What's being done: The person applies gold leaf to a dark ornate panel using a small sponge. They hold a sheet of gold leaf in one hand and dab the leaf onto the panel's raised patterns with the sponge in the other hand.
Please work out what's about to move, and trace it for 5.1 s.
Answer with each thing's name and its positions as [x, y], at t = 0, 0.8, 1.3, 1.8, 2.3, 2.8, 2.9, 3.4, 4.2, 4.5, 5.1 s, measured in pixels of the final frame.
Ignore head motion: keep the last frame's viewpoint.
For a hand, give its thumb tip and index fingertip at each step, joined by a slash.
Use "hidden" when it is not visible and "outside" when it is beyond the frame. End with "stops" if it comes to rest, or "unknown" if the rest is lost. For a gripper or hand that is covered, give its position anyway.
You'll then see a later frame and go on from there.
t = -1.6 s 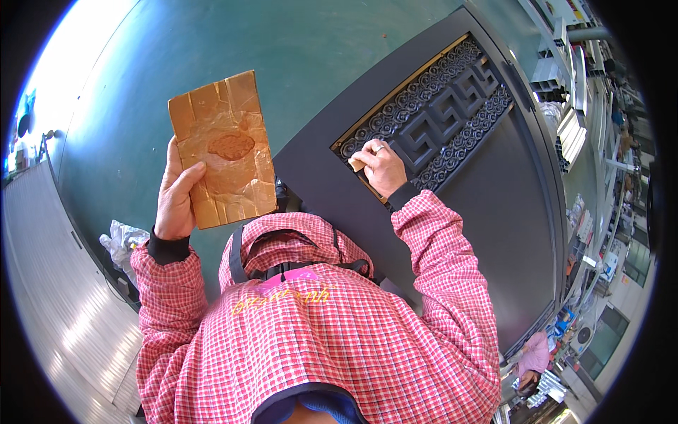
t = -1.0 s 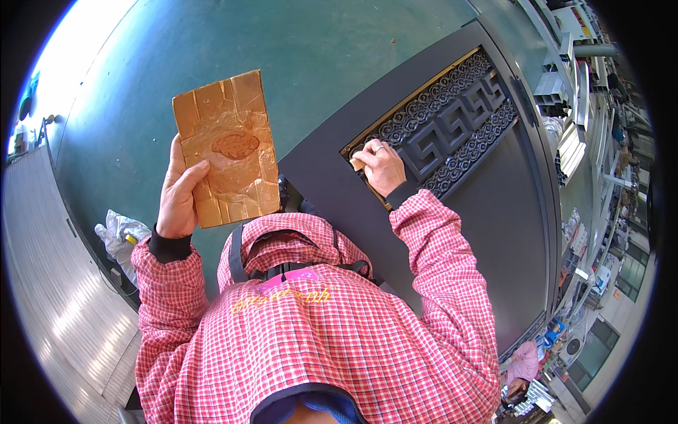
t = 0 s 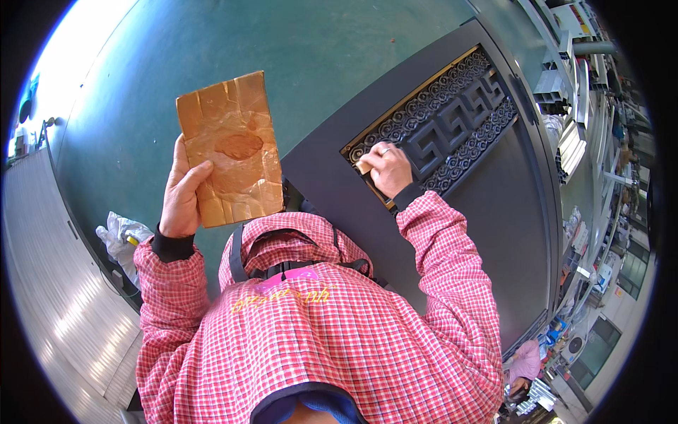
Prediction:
gold leaf sheet: [230, 149] [322, 168] [296, 158] [286, 155] [282, 156] [279, 157] stops
small sponge: [363, 165] [367, 177] [428, 208] [394, 220] [398, 208] [408, 192] [394, 199] [386, 204] [378, 191] [387, 184] [403, 187]
left hand: [209, 164]/[199, 124] [297, 169]/[302, 122] [268, 161]/[273, 117] [259, 160]/[256, 116] unknown
right hand: [377, 160]/[368, 158] [379, 188]/[365, 174] [435, 214]/[430, 202] [399, 223]/[394, 216] [402, 212]/[398, 205] [413, 197]/[408, 190] [401, 200]/[395, 195] [393, 203]/[386, 200] [386, 192]/[381, 189] [392, 187]/[389, 183] [403, 194]/[398, 192]

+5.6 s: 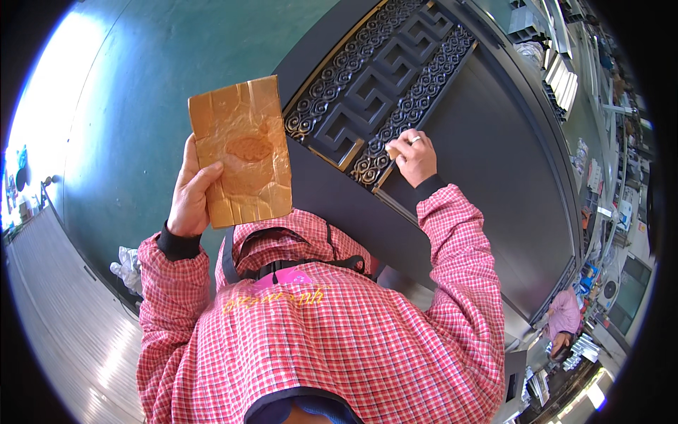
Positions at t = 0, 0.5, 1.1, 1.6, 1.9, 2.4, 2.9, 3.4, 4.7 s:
gold leaf sheet: [242, 152] [249, 152] [293, 145] [306, 124] [304, 104] [314, 88] [316, 88] [314, 99] [276, 148]
small sponge: [394, 152] [393, 150] [346, 139] [374, 126] [480, 77] [477, 60] [472, 65] [464, 78] [425, 133]
left hand: [217, 165]/[207, 127] [224, 165]/[217, 125] [267, 150]/[267, 106] [279, 126]/[286, 83] [280, 107]/[284, 72] [293, 88]/[289, 58] [295, 90]/[295, 60] [292, 101]/[292, 70] [251, 152]/[258, 113]
right hand: [392, 158]/[389, 156] [397, 155]/[392, 149] [356, 155]/[352, 126] [387, 134]/[378, 111] [482, 81]/[490, 74] [480, 65]/[483, 56] [476, 68]/[476, 59] [465, 79]/[466, 72] [423, 134]/[427, 127]

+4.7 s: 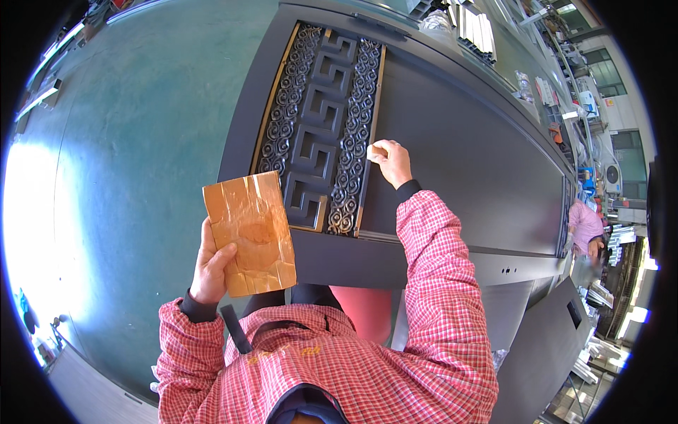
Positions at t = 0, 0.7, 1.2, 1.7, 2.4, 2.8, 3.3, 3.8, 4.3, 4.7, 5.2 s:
gold leaf sheet: [251, 234] [252, 252] [284, 230] [283, 191] [269, 170] [272, 166] [270, 176] [263, 205] [252, 237] [252, 251] [266, 249]
small sponge: [375, 153] [365, 213] [328, 230] [358, 145] [392, 57] [388, 61] [385, 82] [382, 115] [375, 157] [369, 194] [373, 207]
left hand: [232, 247]/[222, 209] [232, 265]/[222, 224] [262, 242]/[248, 198] [264, 203]/[252, 163] [253, 181]/[240, 151] [256, 177]/[243, 149] [253, 188]/[242, 157] [244, 218]/[235, 182] [234, 251]/[225, 212] [231, 264]/[224, 224] [244, 259]/[234, 218]
right hand: [374, 154]/[374, 146] [369, 214]/[364, 205] [339, 234]/[333, 217] [370, 147]/[363, 133] [394, 58]/[395, 50] [390, 62]/[388, 55] [385, 84]/[385, 76] [379, 116]/[381, 109] [372, 158]/[373, 150] [367, 195]/[368, 188] [370, 216]/[374, 200]

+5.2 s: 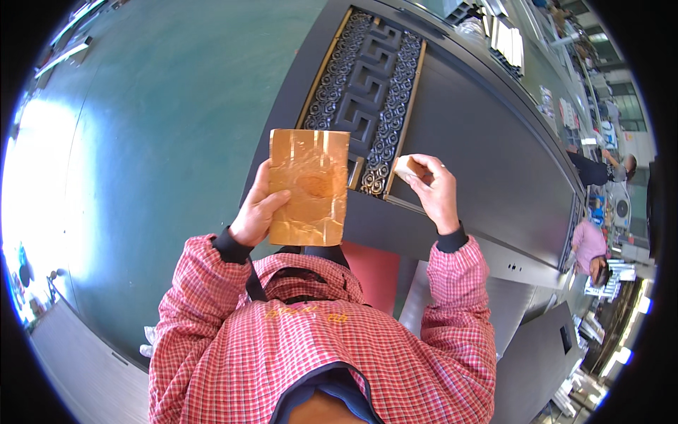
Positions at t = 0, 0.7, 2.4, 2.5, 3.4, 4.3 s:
gold leaf sheet: [308, 188] [336, 145] [312, 160] [311, 162] [329, 177] [318, 140]
small sponge: [408, 167] [406, 109] [408, 132] [407, 135] [380, 176] [425, 94]
left hand: [287, 193]/[283, 156] [317, 150]/[310, 117] [293, 167]/[287, 135] [293, 169]/[287, 136] [308, 184]/[302, 146] [302, 147]/[293, 118]
right hand: [404, 175]/[409, 161] [413, 115]/[409, 100] [405, 133]/[406, 126] [404, 136]/[405, 129] [381, 185]/[386, 164] [428, 96]/[428, 87]

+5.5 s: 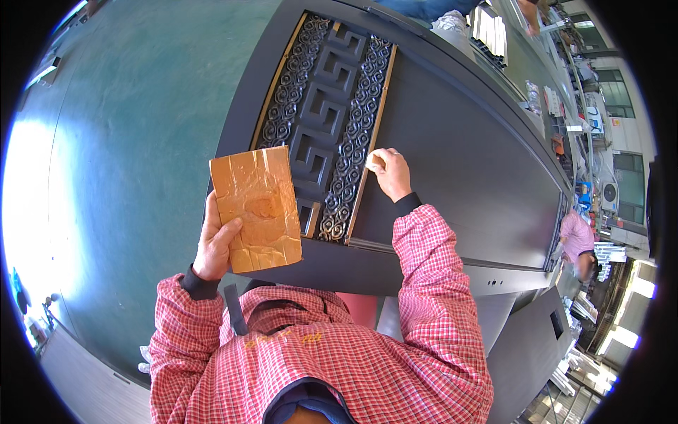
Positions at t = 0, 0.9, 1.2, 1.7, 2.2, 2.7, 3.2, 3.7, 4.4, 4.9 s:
gold leaf sheet: hidden [251, 223] [254, 219] [258, 210] [262, 198] [260, 190] [252, 185] [222, 189] [193, 163] [190, 159]
small sponge: [374, 162] [365, 204] [361, 212] [373, 188] [383, 168] [387, 132] [358, 100] [240, 178] [305, 55] [320, 24]
right hand: [376, 164]/[374, 156] [371, 208]/[368, 200] [369, 212]/[365, 206] [376, 195]/[373, 187] [382, 176]/[382, 169] [390, 137]/[391, 130] [360, 107]/[368, 95] [253, 184]/[236, 167] [306, 57]/[309, 47] [323, 25]/[323, 17]

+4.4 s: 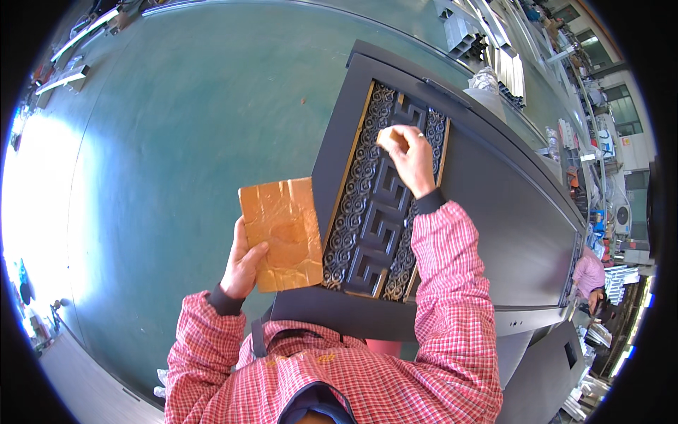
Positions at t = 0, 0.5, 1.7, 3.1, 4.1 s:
gold leaf sheet: [282, 234] [272, 225] [271, 231] [247, 270] [250, 295]
small sponge: [388, 139] [382, 91] [369, 117] [348, 194] [338, 257]
left hand: [266, 246]/[257, 210] [257, 237]/[244, 206] [256, 243]/[243, 211] [231, 283]/[218, 246] [235, 306]/[223, 271]
right hand: [389, 141]/[391, 132] [385, 92]/[385, 83] [369, 117]/[368, 115] [347, 195]/[347, 192] [338, 259]/[338, 254]

